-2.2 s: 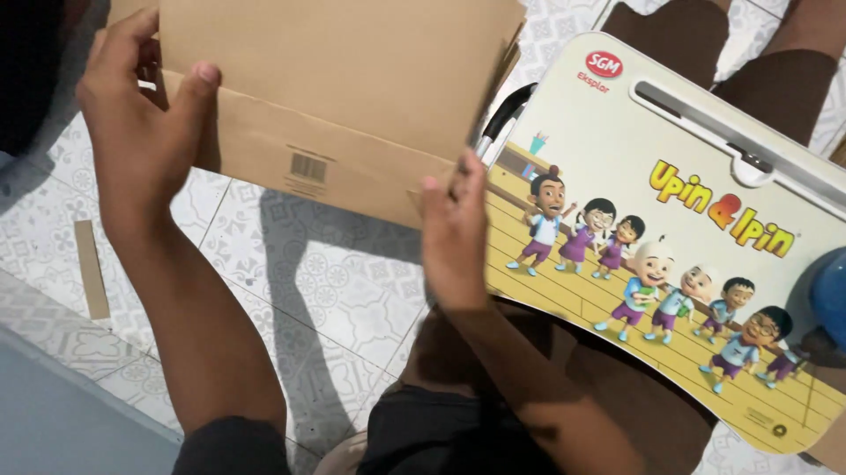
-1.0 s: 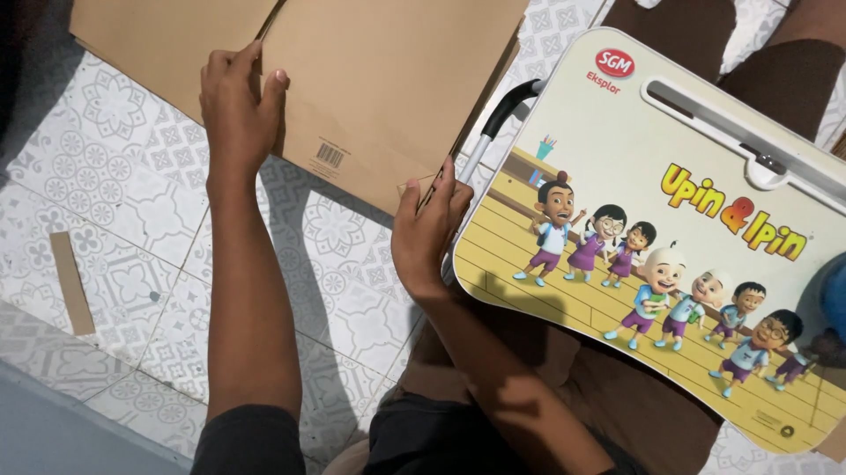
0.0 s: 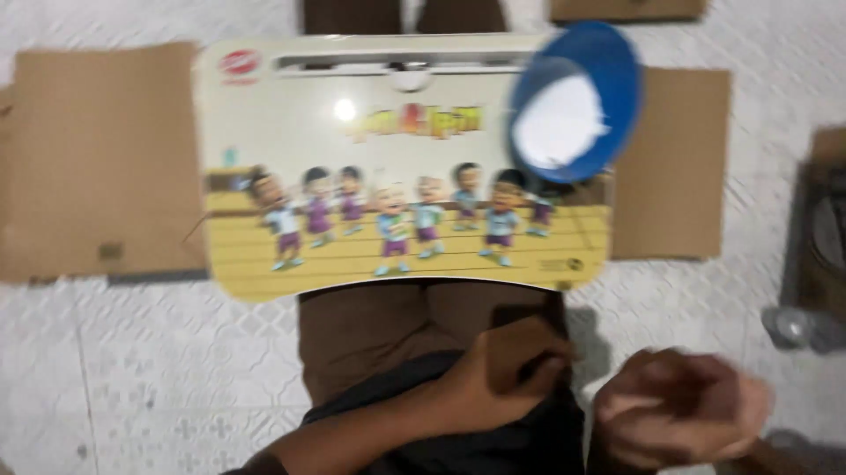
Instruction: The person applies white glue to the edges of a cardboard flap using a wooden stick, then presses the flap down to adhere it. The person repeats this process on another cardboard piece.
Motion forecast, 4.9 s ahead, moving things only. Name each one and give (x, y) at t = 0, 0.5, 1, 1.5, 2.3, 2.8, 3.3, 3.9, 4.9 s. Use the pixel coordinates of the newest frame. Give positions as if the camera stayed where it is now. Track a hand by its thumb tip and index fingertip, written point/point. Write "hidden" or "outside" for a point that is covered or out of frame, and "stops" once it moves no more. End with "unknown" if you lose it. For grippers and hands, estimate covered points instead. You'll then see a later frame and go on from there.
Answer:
brown paper bag: (665, 165) (665, 165) (680, 161) (699, 163) (801, 176) (773, 202) (841, 225) (388, 222) (309, 182)
left hand: (554, 363)/(567, 355) (649, 228)/(612, 171) (649, 223)/(632, 174) (646, 227)/(627, 179) (762, 236)/(713, 198) (750, 252)/(755, 236) (777, 280)/(770, 207) (272, 248)/(270, 169) (230, 88)/(186, 12)
right hand: (665, 351)/(657, 336) (664, 222)/(736, 204) (687, 223)/(729, 213) (732, 230)/(746, 214) (754, 301)/(749, 259) (772, 258)/(738, 253) (833, 294)/(816, 264) (605, 185)/(609, 157) (391, 307)/(400, 272)

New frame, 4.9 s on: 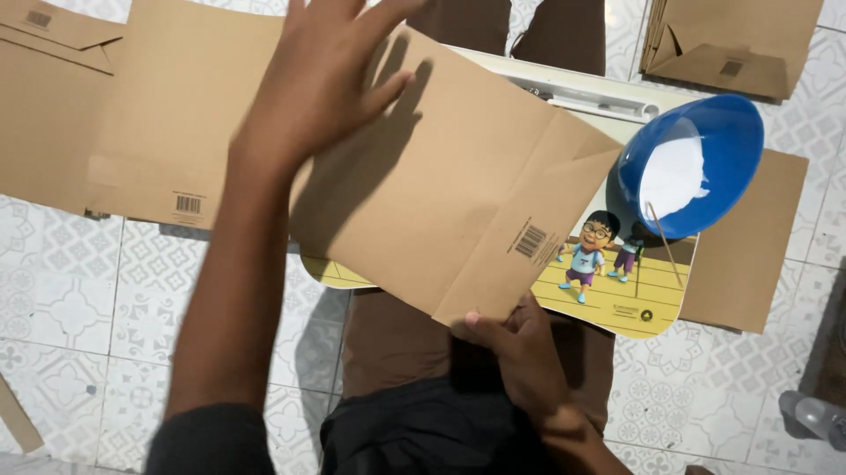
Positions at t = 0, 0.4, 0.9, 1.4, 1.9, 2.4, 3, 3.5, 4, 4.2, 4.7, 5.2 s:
brown paper bag: (443, 178) (432, 179) (422, 170) (499, 168) (502, 166) (507, 173) (482, 187) (478, 182) (476, 170) (474, 174) (474, 167) (480, 165)
thin wooden glue stick: (665, 244) (665, 244) (665, 244) (665, 244) (665, 244) (665, 244) (665, 244) (665, 244) (665, 244) (665, 244) (665, 244) (717, 218)
left hand: (404, 73)/outside (341, 274)/(341, 276) (334, 248)/(298, 198) (386, 201)/(377, 155) (390, 266)/(408, 228) (394, 267)/(404, 234) (398, 241)/(390, 236) (403, 206)/(396, 189) (496, 255)/(521, 210) (499, 261)/(522, 210) (509, 256)/(532, 205) (511, 254)/(532, 214)
right hand: (470, 315)/(477, 281) (439, 336)/(442, 309) (514, 300)/(506, 292) (516, 331)/(504, 327) (509, 315)/(532, 279) (527, 327)/(538, 318) (494, 369)/(506, 350) (489, 309)/(514, 253) (478, 295)/(511, 236) (514, 304)/(534, 278) (659, 279)/(689, 257) (771, 227)/(769, 226)

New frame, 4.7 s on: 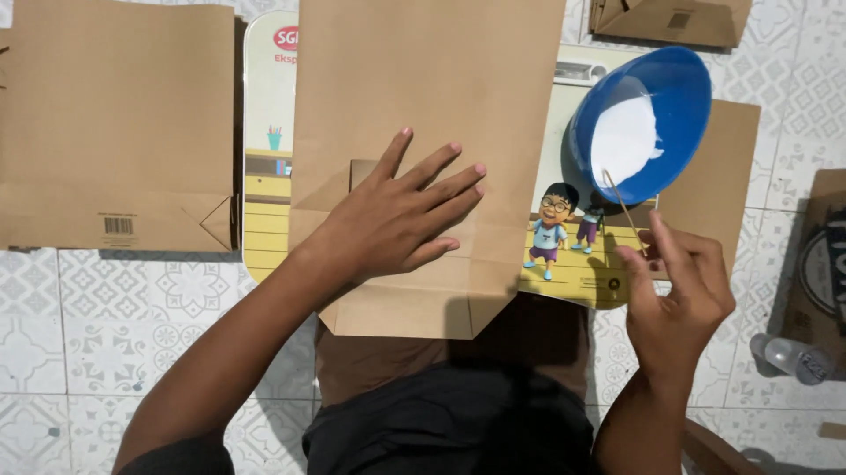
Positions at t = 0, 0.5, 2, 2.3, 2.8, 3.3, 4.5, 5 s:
thin wooden glue stick: (627, 214) (675, 173) (678, 176) (671, 174) (678, 174) (672, 181) (622, 242) (564, 231)
left hand: (469, 243)/(487, 186) (471, 240)/(489, 195) (461, 242)/(480, 198) (461, 242)/(480, 198) (459, 242)/(478, 200) (473, 240)/(489, 195) (462, 242)/(475, 207) (461, 241)/(474, 208)
right hand: (625, 247)/(652, 222) (730, 182)/(728, 181) (692, 166)/(698, 174) (689, 163)/(694, 171) (673, 170)/(701, 165) (667, 174)/(692, 173) (643, 247)/(652, 246) (564, 230)/(575, 227)

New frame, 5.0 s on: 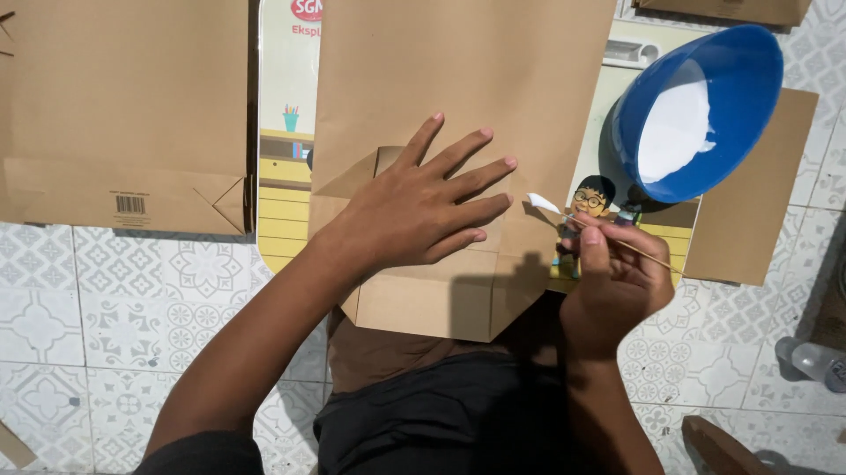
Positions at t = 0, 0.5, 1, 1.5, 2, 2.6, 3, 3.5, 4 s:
right hand: (597, 229)/(610, 227) (578, 219)/(593, 215) (575, 218)/(589, 214) (575, 218)/(589, 214) (577, 222)/(591, 219) (579, 229)/(594, 224) (588, 238)/(602, 236) stops

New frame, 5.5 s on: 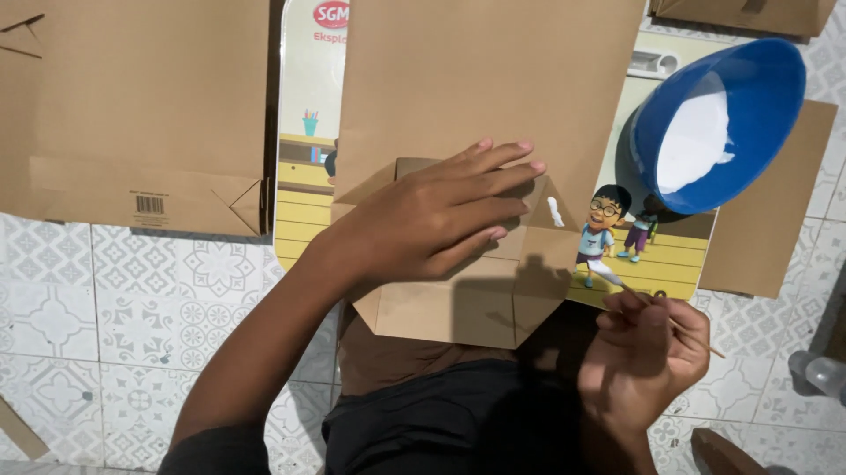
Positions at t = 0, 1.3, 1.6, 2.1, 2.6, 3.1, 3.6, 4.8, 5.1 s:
thin wooden glue stick: (656, 310) (471, 229) (446, 229) (454, 224) (461, 224) (453, 226) (445, 226) (434, 231) (438, 230)
left hand: (505, 232)/(519, 210) (376, 239)/(350, 213) (375, 240)/(350, 216) (373, 244)/(348, 210) (374, 243)/(361, 187) (375, 239)/(341, 206) stops
right hand: (659, 312)/(657, 308) (447, 223)/(450, 215) (423, 227)/(427, 217) (432, 220)/(435, 211) (437, 218)/(440, 209) (429, 219)/(434, 211) (419, 222)/(426, 211) (409, 226)/(412, 215) (415, 222)/(418, 212)

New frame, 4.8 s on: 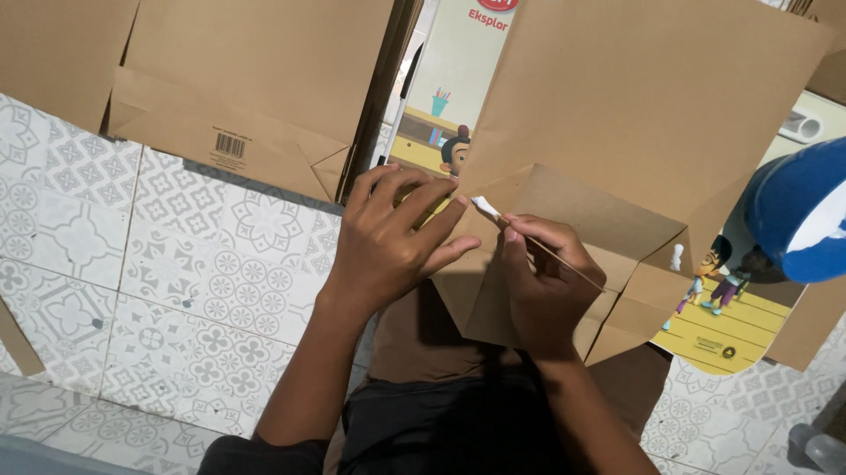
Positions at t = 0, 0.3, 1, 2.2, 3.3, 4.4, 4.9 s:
thin wooden glue stick: (538, 244) (543, 244) (544, 243) (555, 232) (565, 231) (561, 243) (552, 242)
right hand: (512, 232)/(518, 223) (519, 230)/(525, 221) (515, 230)/(521, 220) (528, 219)/(533, 209) (540, 215)/(544, 205) (536, 226)/(539, 221) (522, 228)/(528, 219)

